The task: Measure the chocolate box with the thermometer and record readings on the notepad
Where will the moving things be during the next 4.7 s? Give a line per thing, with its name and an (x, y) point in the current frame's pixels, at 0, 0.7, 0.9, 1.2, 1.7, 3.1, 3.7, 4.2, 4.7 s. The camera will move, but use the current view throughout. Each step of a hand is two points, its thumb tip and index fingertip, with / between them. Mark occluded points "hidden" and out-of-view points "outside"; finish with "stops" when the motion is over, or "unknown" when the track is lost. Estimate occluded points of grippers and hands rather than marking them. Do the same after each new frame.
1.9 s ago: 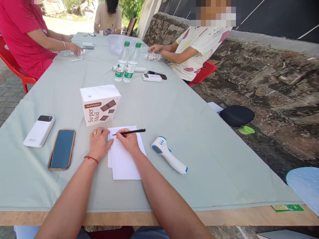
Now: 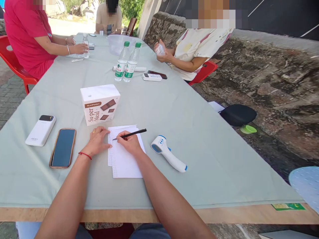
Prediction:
black pen: (131, 134) (130, 135) (130, 135) (130, 136) (130, 136) (176, 196) stops
left hand: (110, 146)/(111, 134) (110, 147)/(111, 135) (110, 147)/(111, 135) (110, 147)/(112, 135) (110, 147)/(112, 135) (110, 148)/(111, 136) (111, 150)/(111, 136) (111, 152)/(111, 137) (111, 154)/(111, 137)
right hand: (117, 138)/(118, 139) (117, 140)/(118, 141) (118, 140)/(118, 141) (118, 141)/(118, 142) (119, 143)/(119, 143) (158, 176)/(154, 172) stops

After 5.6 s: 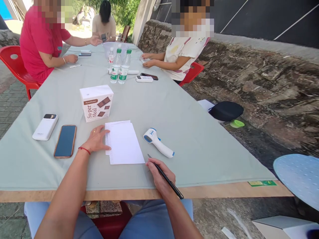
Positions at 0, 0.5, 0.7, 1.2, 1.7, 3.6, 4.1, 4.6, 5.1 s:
white Super Meal chocolate box: (96, 104) (96, 104) (96, 104) (96, 104) (96, 104) (96, 103) (105, 96) (146, 151) (112, 172)
black pen: (166, 177) (166, 177) (166, 178) (166, 177) (165, 176) (133, 141) stops
left hand: (110, 150)/(110, 133) (110, 151)/(110, 133) (110, 152)/(110, 133) (110, 154)/(111, 133) (110, 155)/(111, 134) (110, 159)/(112, 147) (110, 160)/(112, 147) (107, 151)/(106, 139) (103, 184)/(99, 164)
right hand: (149, 162)/(147, 160) (149, 163)/(147, 160) (149, 162)/(148, 161) (149, 163)/(147, 160) (149, 162)/(147, 159) (99, 105)/(101, 98) (108, 105)/(117, 87) (156, 164)/(153, 133) (139, 148)/(141, 136)

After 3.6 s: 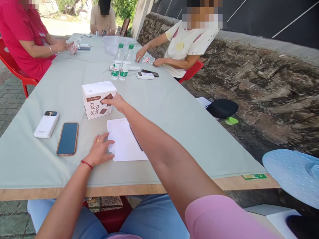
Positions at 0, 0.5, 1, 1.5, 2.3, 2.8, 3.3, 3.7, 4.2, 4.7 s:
white Super Meal chocolate box: (99, 100) (109, 92) (157, 152) (120, 173) (106, 154) (107, 150) (106, 150) (106, 150) (98, 109) (101, 107)
white and blue infrared thermometer: (160, 139) (160, 139) (160, 139) (160, 139) (126, 161) (120, 156) (119, 156) (134, 158) (198, 163) (167, 135)
left hand: (112, 156)/(114, 144) (112, 157)/(114, 144) (111, 148)/(108, 137) (109, 181)/(102, 162) (104, 163)/(94, 144) (99, 156)/(93, 140) (102, 158)/(93, 142) (102, 159)/(92, 142) (96, 123)/(84, 114) unknown
right hand: (101, 102)/(103, 95) (112, 102)/(120, 83) (164, 161)/(159, 131) (143, 145)/(143, 133) (118, 166)/(115, 164) (111, 159)/(111, 161) (110, 159)/(111, 163) (124, 167)/(120, 163) (182, 182)/(166, 177) (164, 144)/(163, 134)

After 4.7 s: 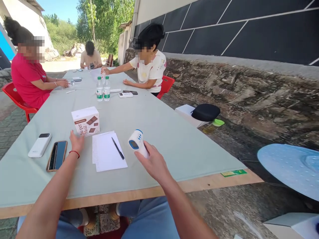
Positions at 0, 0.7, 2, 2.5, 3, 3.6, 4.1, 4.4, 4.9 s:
black pen: (118, 148) (114, 144) (105, 139) (109, 143) stops
right hand: (136, 152)/(137, 144) (115, 148)/(118, 146) (102, 135)/(101, 136) (100, 144)/(102, 144) (100, 147)/(100, 148) stops

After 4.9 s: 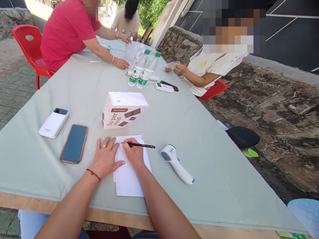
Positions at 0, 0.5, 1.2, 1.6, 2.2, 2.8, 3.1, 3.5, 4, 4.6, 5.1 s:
white Super Meal chocolate box: (124, 110) (124, 110) (124, 110) (124, 110) (121, 110) (112, 141) (108, 158) (109, 158) (108, 158) (107, 154) (120, 112)
black pen: (138, 145) (139, 145) (140, 145) (139, 154) (132, 159) stops
white and blue infrared thermometer: (176, 163) (176, 163) (176, 163) (176, 163) (171, 158) (195, 216) (139, 202) (138, 207) (148, 223) hidden (172, 161)
left hand: (123, 162)/(120, 145) (123, 162)/(120, 145) (123, 162)/(120, 146) (122, 161)/(119, 145) (115, 122)/(106, 108) (99, 141)/(94, 131) (95, 159)/(91, 144) (96, 160)/(93, 145) (96, 160)/(90, 145) (95, 159)/(87, 143) (111, 117)/(101, 107)
right hand: (126, 144)/(124, 144) (126, 144)/(124, 144) (126, 144)/(125, 144) (133, 140)/(128, 136) (164, 159)/(164, 157) (140, 176)/(135, 181) (114, 174)/(114, 182) (113, 175)/(111, 182) (115, 180)/(115, 187) outside/(164, 233) (161, 161)/(162, 157)

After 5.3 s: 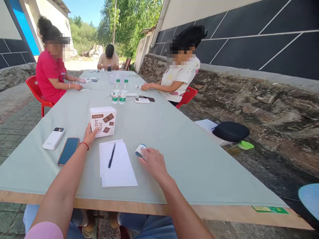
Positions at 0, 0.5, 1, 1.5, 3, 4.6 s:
black pen: (112, 155) (111, 157) (118, 144) (112, 146) stops
left hand: (100, 128)/(96, 123) (102, 156)/(103, 150) (105, 159)/(107, 153) (106, 161)/(109, 155) stops
right hand: (140, 158)/(139, 153) (119, 148)/(119, 151) (113, 146)/(113, 147) (111, 148)/(111, 149) stops

